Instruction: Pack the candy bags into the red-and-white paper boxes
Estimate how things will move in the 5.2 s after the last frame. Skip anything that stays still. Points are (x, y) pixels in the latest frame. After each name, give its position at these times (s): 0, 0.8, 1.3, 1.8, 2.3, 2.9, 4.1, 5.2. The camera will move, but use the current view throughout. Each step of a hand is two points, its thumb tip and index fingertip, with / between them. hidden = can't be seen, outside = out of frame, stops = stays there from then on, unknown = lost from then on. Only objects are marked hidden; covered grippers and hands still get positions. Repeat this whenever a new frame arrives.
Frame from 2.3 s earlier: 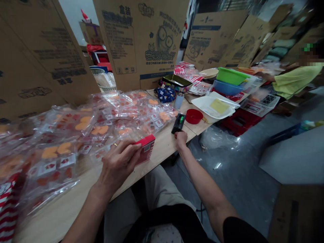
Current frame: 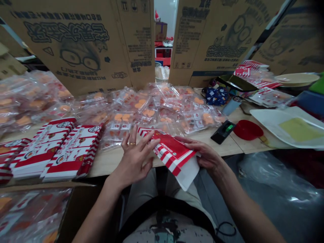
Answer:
red-and-white paper box: (171, 154) (143, 157) (129, 166) (137, 172) (143, 163) (154, 141) (156, 140) (158, 152)
clear candy bag: (154, 129) (154, 129) (160, 132) (157, 132) (160, 136) (199, 121) (216, 136) (206, 157)
left hand: (150, 157)/(160, 143) (133, 144)/(136, 143) (121, 146)/(125, 149) (143, 156)/(146, 157) (150, 150)/(153, 150) (168, 127)/(167, 122) (162, 150)/(157, 121) (162, 165)/(170, 138)
right hand: (185, 146)/(175, 138) (156, 151)/(154, 138) (166, 150)/(159, 132) (185, 135)/(180, 133) (156, 132)/(157, 129) (201, 125)/(202, 121) (233, 139)/(235, 133) (214, 151)/(206, 140)

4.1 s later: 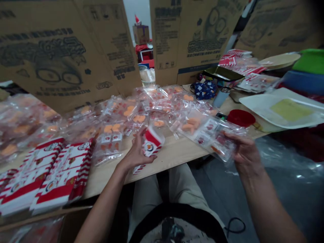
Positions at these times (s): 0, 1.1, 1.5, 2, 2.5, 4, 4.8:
red-and-white paper box: (148, 147) (151, 159) (144, 156) (145, 147) (145, 151) (139, 150) (149, 152)
clear candy bag: (207, 134) (199, 157) (181, 150) (175, 142) (178, 144) (173, 152) (177, 156)
left hand: (156, 157)/(147, 127) (157, 171)/(161, 143) (150, 161)/(147, 139) (131, 156)/(125, 146) (127, 159)/(127, 146) (124, 155)/(126, 147) (133, 156)/(133, 146)
right hand: (224, 134)/(225, 128) (207, 150)/(199, 139) (187, 142)/(186, 132) (182, 146)/(180, 131) (186, 144)/(184, 129) (168, 141)/(162, 138) (166, 144)/(166, 148)

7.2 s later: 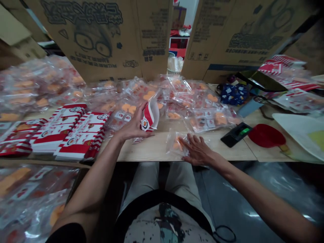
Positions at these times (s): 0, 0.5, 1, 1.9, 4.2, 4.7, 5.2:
red-and-white paper box: (148, 117) (145, 125) (155, 136) (156, 128) (164, 143) stops
clear candy bag: (183, 145) (183, 144) (182, 137) (202, 127) hidden hidden hidden
left hand: (155, 137)/(149, 103) (152, 145)/(142, 107) (155, 158)/(158, 114) (161, 149)/(154, 107) unknown
right hand: (183, 158)/(180, 138) (182, 151)/(179, 133) (191, 151)/(172, 128) (186, 147)/(182, 118) (185, 140)/(182, 139) (181, 141)/(180, 140) (183, 139)/(183, 139)

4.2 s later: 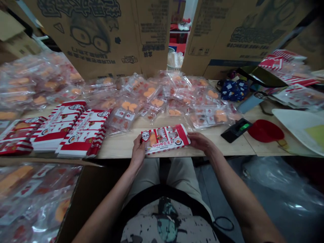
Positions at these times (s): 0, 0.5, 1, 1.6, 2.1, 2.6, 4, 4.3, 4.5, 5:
red-and-white paper box: (165, 139) (166, 139) (165, 138) (170, 124) (170, 128) (172, 130) (177, 128) (177, 128) (178, 128) (177, 131)
right hand: (186, 136)/(183, 135) (182, 137)/(181, 136) (184, 135)/(184, 135) (194, 128)/(186, 116) (177, 130)/(166, 123) (181, 131)/(173, 131) (196, 126)/(195, 120) (197, 127)/(190, 122) (197, 123)/(192, 119) (193, 132)/(186, 126)

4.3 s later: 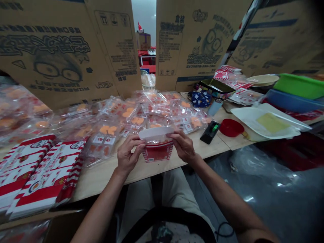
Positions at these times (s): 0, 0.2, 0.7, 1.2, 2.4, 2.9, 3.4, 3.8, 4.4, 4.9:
red-and-white paper box: (157, 145) (157, 146) (157, 148) (156, 151) (152, 156) (151, 157) (152, 156) (169, 145) (172, 142) (176, 143)
left hand: (143, 144)/(144, 144) (145, 139)/(143, 133) (152, 149)/(152, 141) (151, 144)/(154, 136) (143, 149)/(147, 141) (139, 155)/(148, 148) (147, 152)/(151, 146) (162, 139)/(167, 135) (167, 135)/(169, 133) (172, 137)/(174, 135)
right hand: (174, 140)/(167, 138) (173, 137)/(168, 134) (172, 145)/(164, 142) (169, 144)/(159, 139) (167, 146)/(159, 142) (168, 148)/(160, 144) (171, 148)/(160, 144) (197, 131)/(194, 129) (208, 129)/(207, 132) (215, 142)/(217, 143)

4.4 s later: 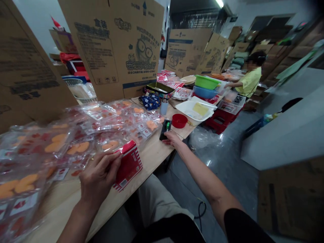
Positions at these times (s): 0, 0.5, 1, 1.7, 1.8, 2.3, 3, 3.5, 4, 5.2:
red-and-white paper box: (127, 165) (132, 165) (131, 165) (126, 165) (126, 165) (127, 164) (118, 182) (129, 191) (128, 194) (99, 198)
black tape dispenser: (166, 130) (167, 139) stops
left hand: (118, 160)/(120, 156) (125, 160)/(127, 157) (126, 161)/(127, 159) (124, 168)/(118, 160) (124, 168)/(119, 160) (128, 162)/(127, 161) (142, 201)/(142, 197) (127, 187)/(124, 173) unknown
right hand: (164, 132)/(164, 133) (171, 142)/(173, 141) (170, 148)/(171, 150) (125, 163)/(133, 142) (125, 163)/(133, 143) (129, 165)/(133, 141) (153, 182)/(138, 185) (128, 188)/(118, 185) (126, 187)/(124, 172) (122, 165)/(119, 160)

